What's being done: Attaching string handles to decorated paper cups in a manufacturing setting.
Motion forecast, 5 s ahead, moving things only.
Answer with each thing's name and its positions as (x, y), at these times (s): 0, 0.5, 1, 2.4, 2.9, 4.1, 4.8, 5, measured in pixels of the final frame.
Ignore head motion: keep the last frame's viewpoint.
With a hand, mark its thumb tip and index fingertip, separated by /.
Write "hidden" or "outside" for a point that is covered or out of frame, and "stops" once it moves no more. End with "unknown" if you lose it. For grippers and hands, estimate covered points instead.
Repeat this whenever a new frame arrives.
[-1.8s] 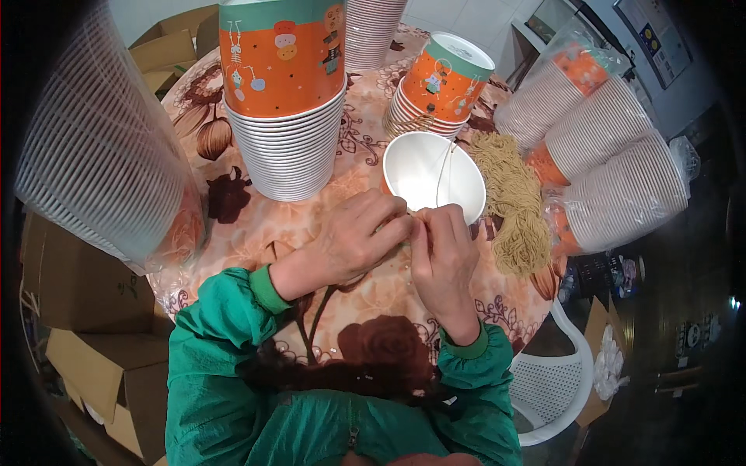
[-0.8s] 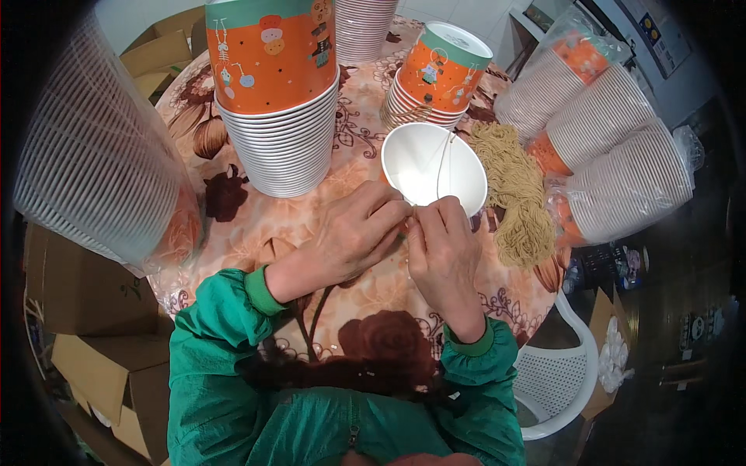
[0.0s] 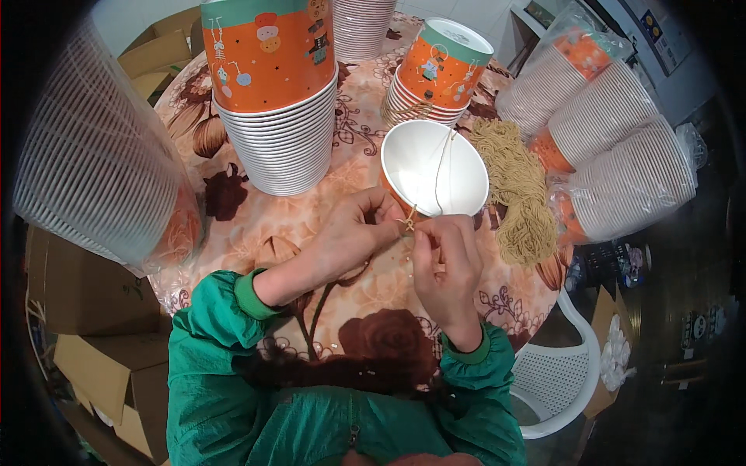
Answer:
tan string handle: (437, 189) (437, 191) (437, 195) (441, 201) (442, 201) (443, 204) stops
left hand: (399, 228)/(396, 224) (404, 225)/(408, 223) (405, 233)/(407, 233) (398, 205)/(402, 198) (397, 199)/(397, 192) (401, 229)/(411, 215) stops

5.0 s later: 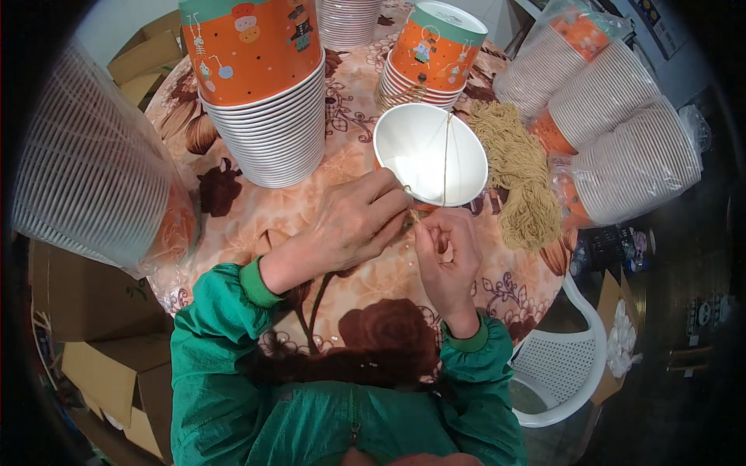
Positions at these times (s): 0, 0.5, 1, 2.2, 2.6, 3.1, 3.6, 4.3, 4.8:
tan string handle: (445, 189) (445, 190) (446, 190) (443, 190) (453, 201) stops
left hand: (401, 218)/(409, 202) (399, 214)/(406, 199) (391, 207)/(395, 198) (400, 231)/(412, 219) (392, 220)/(408, 206) (372, 175)/(368, 170) (400, 223)/(397, 227) (398, 199)/(396, 206) (389, 201)/(405, 185)
right hand: (423, 228)/(428, 224) (422, 229)/(428, 228) (420, 230)/(426, 226) (417, 235)/(428, 226) (430, 251)/(449, 239) (412, 242)/(419, 229) (407, 244)/(408, 234) (399, 250)/(398, 238) (392, 248)/(407, 245)

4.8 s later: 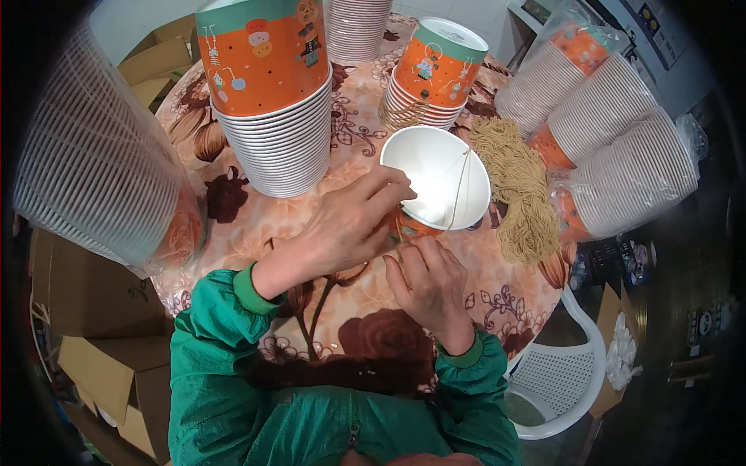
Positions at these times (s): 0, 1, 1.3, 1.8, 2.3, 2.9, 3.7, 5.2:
orange and green paper cup: (435, 181) (416, 178) (412, 170) (423, 192) (419, 182) (397, 177) (424, 176) (401, 145)
tan string handle: (453, 213) (416, 225) (437, 208) (441, 188) (408, 219) (397, 228) hidden hidden
left hand: (391, 213)/(406, 198) (359, 190)/(368, 178) (370, 188)/(371, 175) (375, 188)/(377, 174) (376, 196)/(385, 184) (358, 152)/(365, 151) (378, 181)/(393, 171) (338, 155)/(366, 147)
right hand: (393, 259)/(407, 256) (462, 226)/(483, 208) (459, 221)/(469, 216) (480, 217)/(472, 221) (475, 221)/(474, 206) (421, 242)/(437, 231) (483, 227)/(482, 213) (472, 209)/(447, 200)

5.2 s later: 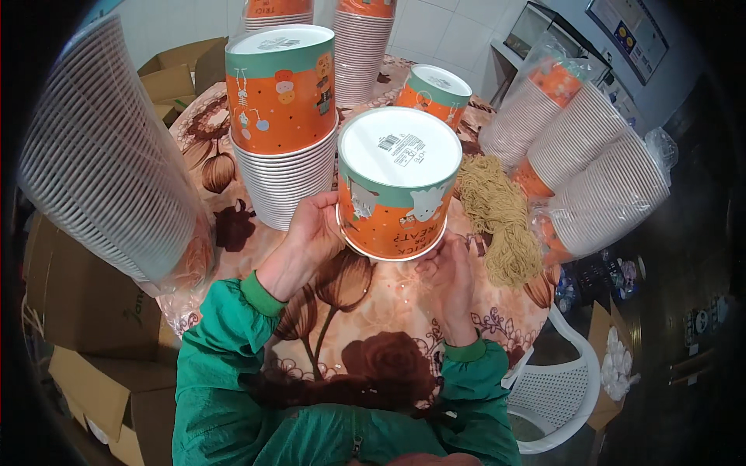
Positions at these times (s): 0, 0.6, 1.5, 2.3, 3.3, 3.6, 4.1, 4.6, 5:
orange and green paper cup: (396, 184) (380, 196) (401, 184) (413, 185) (416, 188) (407, 188) (399, 195) (406, 220) (400, 214)
tan string handle: hidden hidden (406, 208) (413, 203) (403, 207) (404, 212) (405, 218) stops
left hand: (340, 193)/(365, 186) (331, 183)/(354, 174) (339, 191)/(354, 198) (277, 449)/(372, 453) (402, 237)/(418, 217) (405, 231)/(418, 210) (405, 225)/(401, 222) (405, 221)/(396, 214) (410, 217)/(395, 214)
right hand: (461, 239)/(437, 232) (458, 205)/(444, 222) (460, 209)/(452, 182) (441, 223)/(438, 213) (449, 204)/(444, 199) (445, 200)/(441, 197) (443, 205)/(439, 201) (434, 208)/(428, 195) (423, 222)/(434, 200)

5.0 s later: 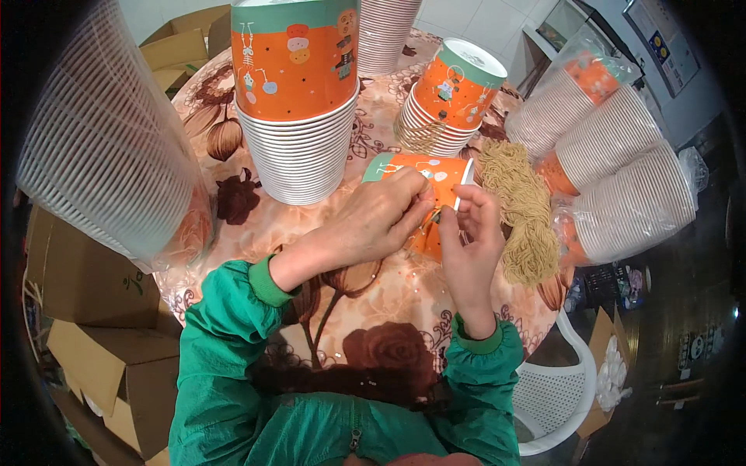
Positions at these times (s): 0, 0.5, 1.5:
orange and green paper cup: (422, 198) (423, 190) (428, 175)
tan string handle: (431, 207) (437, 211) (424, 184)
left hand: (434, 203)/(416, 198) (434, 204)/(420, 200) (417, 190)/(410, 167)
right hand: (446, 210)/(461, 186) (448, 211)/(460, 191) (432, 210)/(439, 198)

